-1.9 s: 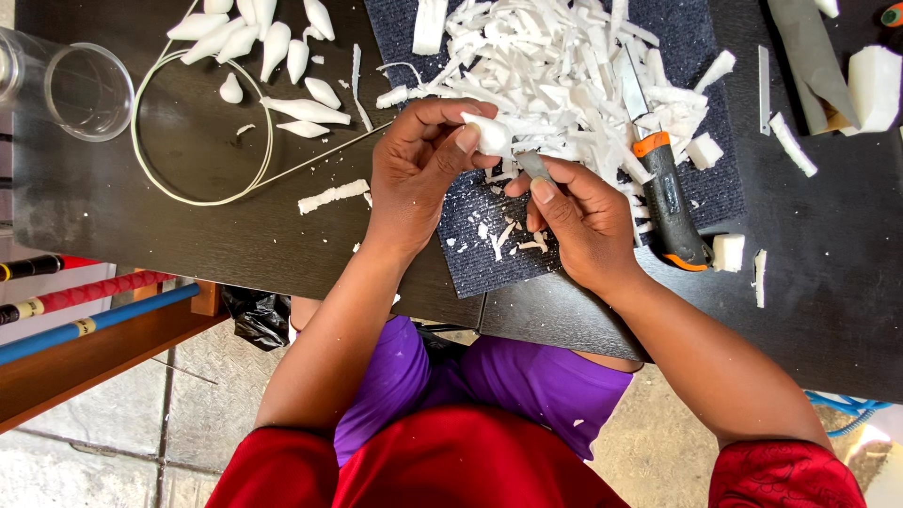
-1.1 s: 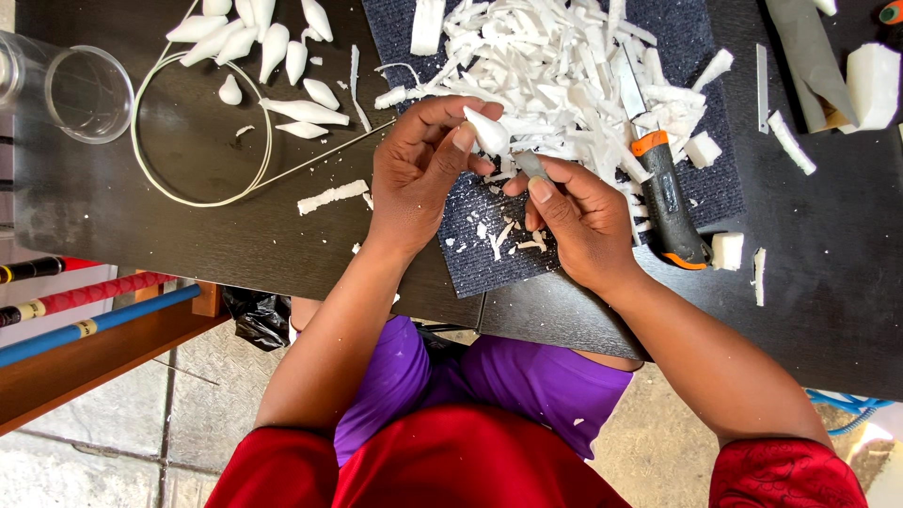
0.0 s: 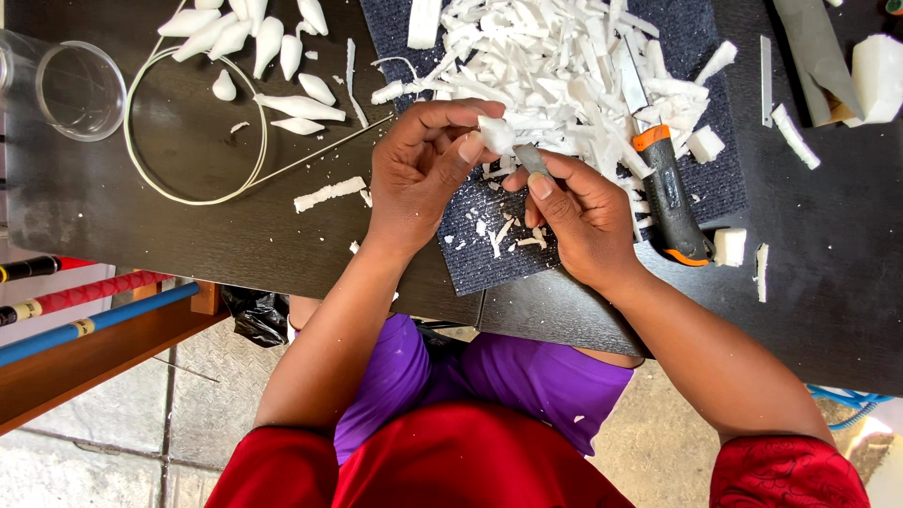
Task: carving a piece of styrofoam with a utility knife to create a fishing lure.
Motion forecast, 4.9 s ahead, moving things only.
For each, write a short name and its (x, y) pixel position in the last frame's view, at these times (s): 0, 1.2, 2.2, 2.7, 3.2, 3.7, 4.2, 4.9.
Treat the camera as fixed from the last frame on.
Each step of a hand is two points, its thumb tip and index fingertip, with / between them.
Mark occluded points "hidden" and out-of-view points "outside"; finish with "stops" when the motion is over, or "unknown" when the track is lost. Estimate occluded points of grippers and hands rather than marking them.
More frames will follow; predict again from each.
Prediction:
white tapered styrofoam lure: (495, 134) (518, 149) (497, 136) (503, 142) (510, 147) (496, 163) (503, 154) (516, 168)
small gray sandpaper piece: (531, 161) (540, 162) (533, 155) (543, 152) (535, 156) (537, 165) (583, 123) (565, 136)
left hand: (475, 140)/(476, 116) (518, 171)/(507, 156) (481, 145)/(482, 121) (498, 160)/(490, 123) (509, 178)/(508, 127) (495, 177)/(492, 141) (494, 168)/(498, 131) (503, 179)/(505, 149)
right hand: (536, 182)/(522, 154) (536, 181)/(521, 149) (537, 182)/(526, 143) (550, 178)/(541, 136) (539, 187)/(542, 142) (547, 189)/(538, 146) (574, 163)/(564, 122) (531, 179)/(538, 154)

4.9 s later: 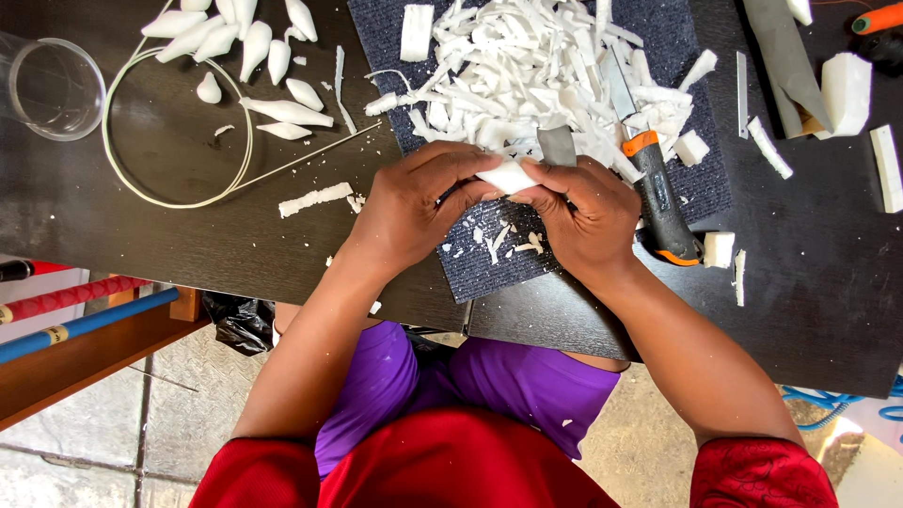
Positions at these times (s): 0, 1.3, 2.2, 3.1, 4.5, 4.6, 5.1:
white tapered styrofoam lure: (508, 176) (505, 178) (502, 186) (510, 163) (505, 153) (502, 153) (503, 164)
small gray sandpaper piece: (556, 145) (550, 148) (542, 162) (565, 151) (564, 137) (564, 138) (571, 145)
left hand: (495, 187)/(498, 158) (490, 193)/(497, 164) (485, 196)/(487, 184) (495, 178)/(499, 126) (500, 188)/(502, 134) (495, 182)/(501, 132) (485, 174)/(483, 139)
right hand: (522, 187)/(530, 162) (514, 192)/(519, 159) (518, 195)/(522, 181) (518, 177)/(532, 166) (529, 178)/(530, 140) (529, 179)/(532, 139) (524, 182)/(538, 167)

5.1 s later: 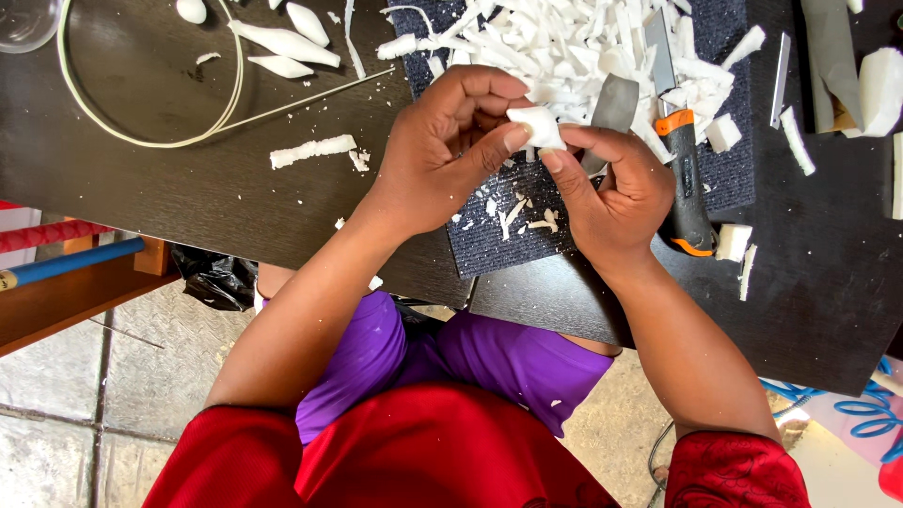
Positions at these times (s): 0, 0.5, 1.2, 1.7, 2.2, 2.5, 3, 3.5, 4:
white tapered styrofoam lure: (538, 127) (526, 109) (527, 112) (529, 109) (527, 136) (533, 128) (499, 143) (479, 153) (478, 153)
small gray sandpaper piece: (612, 113) (612, 112) (593, 133) (591, 132) (574, 129) (561, 133) (518, 139) (511, 135) (506, 136)
left hand: (521, 135)/(521, 94) (518, 128)/(532, 74) (514, 123)/(522, 78) (516, 120)/(523, 73) (526, 172)/(521, 107) (521, 158)/(527, 108) (495, 156)/(494, 125) (479, 165)/(479, 140) (476, 167)/(473, 142)
right hand: (554, 150)/(571, 134) (577, 146)/(593, 106) (576, 154)/(586, 132) (576, 152)/(583, 132) (569, 151)/(569, 115) (556, 157)/(552, 122) (533, 166)/(526, 131) (522, 163)/(516, 132) (522, 163)/(512, 130)

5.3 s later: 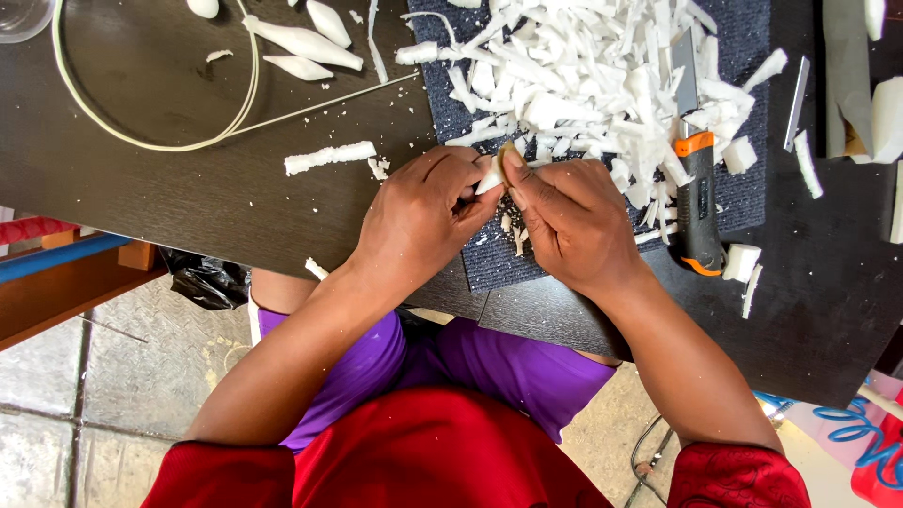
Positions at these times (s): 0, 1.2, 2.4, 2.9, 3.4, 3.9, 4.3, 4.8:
small gray sandpaper piece: (506, 164) (501, 168) (500, 163) (521, 146) (521, 150) (520, 150) (516, 151) (505, 169)
left hand: (498, 178)/(484, 176) (491, 178)/(479, 178) (489, 178)/(477, 181) (492, 183)/(479, 177) (488, 183)/(490, 158) (497, 185)/(492, 157) (497, 183)/(491, 152) (494, 181)/(487, 165)
right hand: (523, 187)/(503, 159) (520, 196)/(492, 175) (529, 188)/(495, 166) (541, 174)/(516, 151) (536, 183)/(523, 155) (529, 186)/(516, 154) (524, 188)/(513, 159) (524, 196)/(498, 177)

